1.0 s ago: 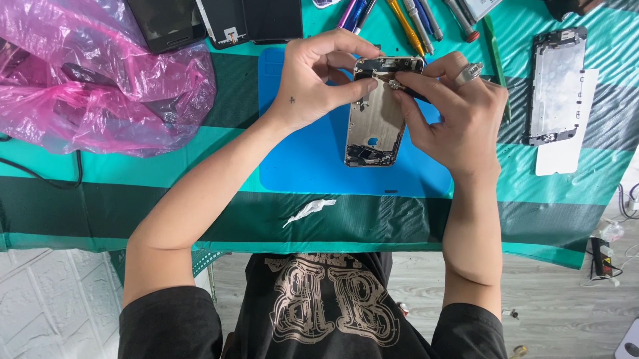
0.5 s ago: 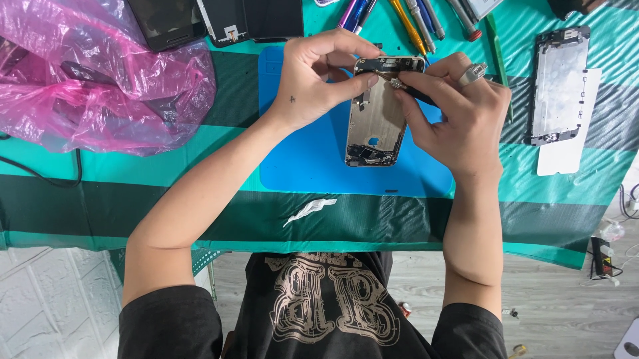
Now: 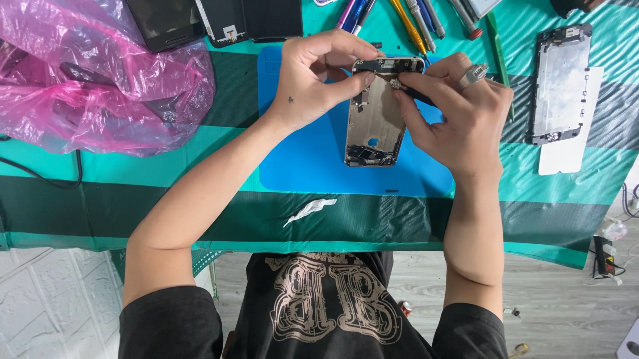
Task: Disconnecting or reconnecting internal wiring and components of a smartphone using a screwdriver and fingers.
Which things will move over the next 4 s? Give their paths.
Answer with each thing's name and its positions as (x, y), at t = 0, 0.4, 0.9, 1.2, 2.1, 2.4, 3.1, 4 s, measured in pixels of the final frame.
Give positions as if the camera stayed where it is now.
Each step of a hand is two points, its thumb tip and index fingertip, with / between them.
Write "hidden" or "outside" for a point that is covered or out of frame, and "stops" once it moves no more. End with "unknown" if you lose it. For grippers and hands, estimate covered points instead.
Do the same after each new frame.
black and silver precision screwdriver: (420, 95) (420, 95) (421, 96) (422, 96) (420, 96) (422, 96) (429, 98) (399, 110)
left hand: (374, 75)/(374, 59) (374, 76)/(374, 58) (372, 75)/(371, 61) (372, 76)/(372, 60) (374, 75)/(372, 60) (372, 74)/(372, 61) (369, 70)/(372, 63) (356, 66)/(375, 73)
right hand: (396, 85)/(404, 78) (395, 87)/(403, 76) (395, 87)/(404, 80) (395, 85)/(405, 78) (395, 85)/(403, 78) (396, 84)/(405, 77) (394, 85)/(403, 87) (380, 76)/(376, 73)

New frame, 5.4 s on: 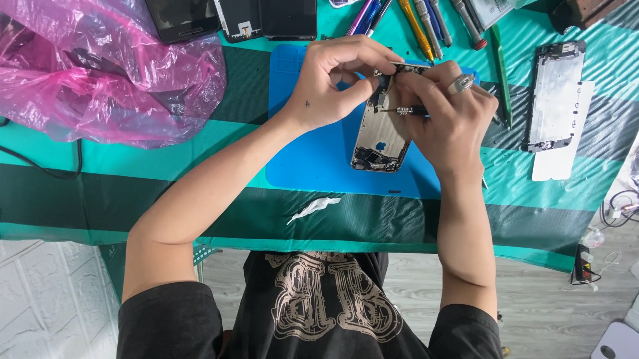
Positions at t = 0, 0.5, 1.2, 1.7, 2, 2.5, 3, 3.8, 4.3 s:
black and silver precision screwdriver: (420, 112) (428, 121) (440, 107) (439, 108) (460, 96) hidden hidden hidden hidden
left hand: (377, 77)/(393, 74) (382, 77)/(395, 77) (390, 84)/(399, 67) (389, 85)/(396, 69) (390, 88)/(396, 67) (393, 89)/(397, 66) (392, 87)/(397, 68) (389, 78)/(393, 70) (389, 77)/(392, 71)
right hand: (398, 77)/(400, 76) (410, 85)/(399, 92) (402, 82)/(404, 85) (397, 76)/(406, 78) (439, 83)/(431, 80) (417, 86)/(415, 83) (412, 89)/(413, 85) stops

